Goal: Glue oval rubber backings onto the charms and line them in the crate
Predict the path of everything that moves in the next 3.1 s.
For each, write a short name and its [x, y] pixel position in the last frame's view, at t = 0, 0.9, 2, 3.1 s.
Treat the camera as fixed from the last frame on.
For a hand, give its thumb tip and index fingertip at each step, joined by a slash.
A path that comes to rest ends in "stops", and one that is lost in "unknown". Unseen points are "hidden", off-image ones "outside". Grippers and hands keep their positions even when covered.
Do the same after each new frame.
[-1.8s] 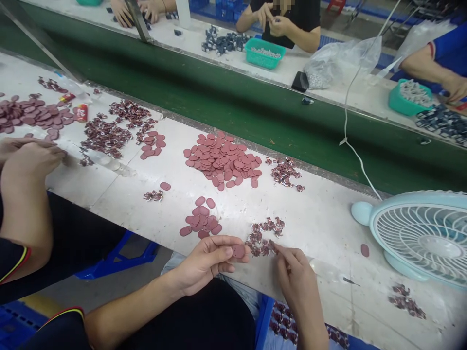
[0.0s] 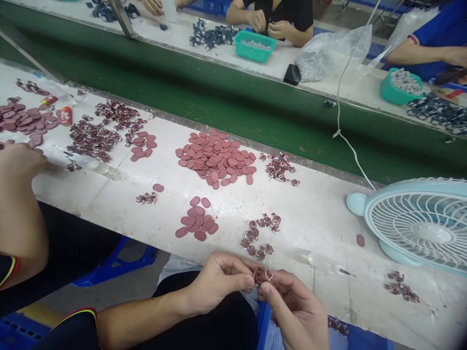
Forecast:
maroon oval rubber backing: [259, 276] hidden [307, 335] hidden
small red metal charm: [266, 276] hidden [307, 335] hidden
left hand: [258, 282]/[255, 287] [210, 234]/[217, 231] [227, 229]/[219, 215] unknown

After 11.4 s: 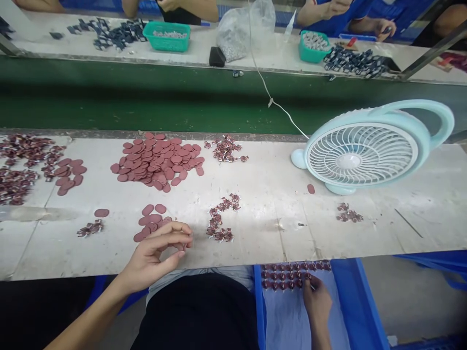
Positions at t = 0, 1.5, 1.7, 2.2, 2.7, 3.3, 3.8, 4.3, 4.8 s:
clear glue squeeze bottle: [289, 225] hidden hidden hidden [276, 259] [282, 226] stops
maroon oval rubber backing: [180, 246] [210, 259] [209, 261] [207, 260] [206, 257] [192, 244] [197, 251] [205, 258] [207, 255]
small red metal charm: hidden hidden hidden hidden hidden hidden [240, 241] [212, 254] [213, 251]
left hand: [182, 249]/[193, 243] [203, 261]/[220, 247] [202, 263]/[218, 248] [200, 263]/[216, 247] [197, 259]/[215, 244] [187, 245]/[197, 233] [193, 253]/[205, 241] [202, 266]/[206, 251] [204, 260]/[204, 263]

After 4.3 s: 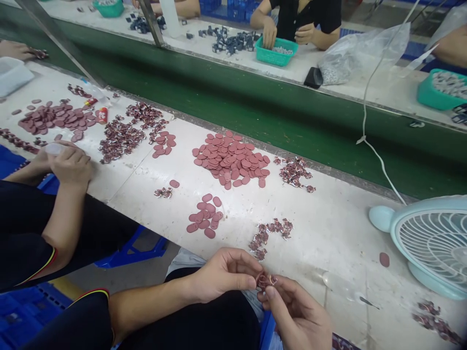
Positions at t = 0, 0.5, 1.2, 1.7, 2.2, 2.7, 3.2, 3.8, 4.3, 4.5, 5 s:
clear glue squeeze bottle: [341, 287] [341, 287] [341, 287] [341, 287] [341, 287] [341, 287] [341, 287] [340, 329] [323, 321] [323, 321] [328, 326]
maroon oval rubber backing: [261, 280] [265, 279] [289, 295] outside outside outside hidden hidden hidden hidden hidden
small red metal charm: [269, 280] [272, 278] [296, 303] outside outside outside hidden hidden hidden hidden hidden
maroon oval rubber backing: hidden hidden hidden hidden hidden [243, 242] [258, 266] [266, 283] stops
left hand: [258, 287]/[261, 272] [263, 283]/[259, 285] [256, 275]/[259, 263] [227, 225]/[227, 224] [236, 228]/[235, 221] [243, 239]/[249, 236] [253, 269]/[255, 262] [263, 282]/[270, 271] [262, 284]/[269, 272] [262, 283]/[268, 271] [260, 281]/[266, 270]
right hand: [266, 283]/[268, 280] [267, 281]/[269, 283] [303, 307]/[303, 302] outside outside outside [371, 333]/[335, 298] [322, 313]/[317, 293] [303, 305]/[308, 292] [304, 307]/[309, 292] [308, 314]/[311, 293]

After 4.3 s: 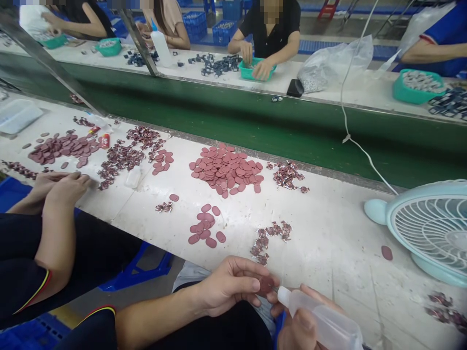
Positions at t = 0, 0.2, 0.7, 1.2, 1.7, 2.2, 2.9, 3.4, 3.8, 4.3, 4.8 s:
clear glue squeeze bottle: [323, 317] [322, 317] [326, 320] [351, 306] [338, 279] stops
maroon oval rubber backing: [266, 285] [266, 285] [264, 283] [261, 279] [238, 255] [242, 262] [257, 280] [257, 276] [257, 276] [319, 348] outside
small red metal charm: hidden hidden hidden hidden [269, 260] [273, 273] [264, 279] [264, 274] [264, 274] outside outside
left hand: [262, 287]/[269, 275] [262, 286]/[269, 274] [260, 284]/[266, 273] [258, 280]/[264, 270] [236, 255]/[242, 247] [242, 263]/[246, 255] [254, 289]/[254, 273] [254, 284]/[251, 285] [255, 283]/[252, 285] [225, 243]/[224, 237] unknown
right hand: [301, 303]/[307, 290] [302, 304]/[308, 290] [305, 310]/[310, 291] [353, 306]/[332, 283] [277, 275]/[280, 266] [270, 275]/[273, 276] [259, 282]/[258, 277] [259, 279]/[257, 275] [260, 277]/[258, 275] unknown

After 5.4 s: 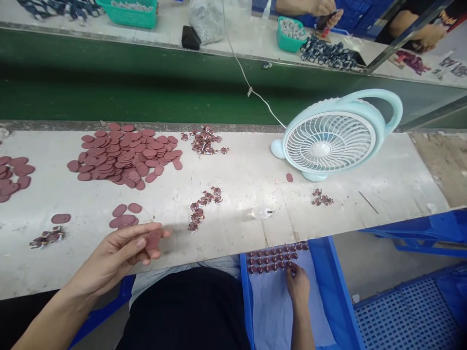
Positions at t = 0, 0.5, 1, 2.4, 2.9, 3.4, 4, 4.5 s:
clear glue squeeze bottle: [260, 213] [260, 213] [242, 251] [231, 256] [237, 247] [259, 212] stops
maroon oval rubber backing: [153, 239] [178, 251] [190, 255] [184, 255] [181, 254] [166, 246] [154, 243] [159, 246]
small red metal charm: hidden hidden hidden hidden hidden hidden [214, 218] [222, 230]
left hand: [150, 236]/[159, 226] [175, 248]/[184, 241] [184, 260]/[192, 243] [182, 261]/[187, 243] [177, 261]/[184, 243] [160, 253]/[167, 237] [150, 246]/[159, 233] [155, 249]/[163, 236]
right hand: [288, 262]/[292, 262] [284, 224]/[258, 222] [229, 253]/[228, 238] [213, 256]/[223, 240] [225, 248]/[223, 235] [251, 211]/[246, 217] [214, 219]/[215, 215] [220, 231]/[224, 232]

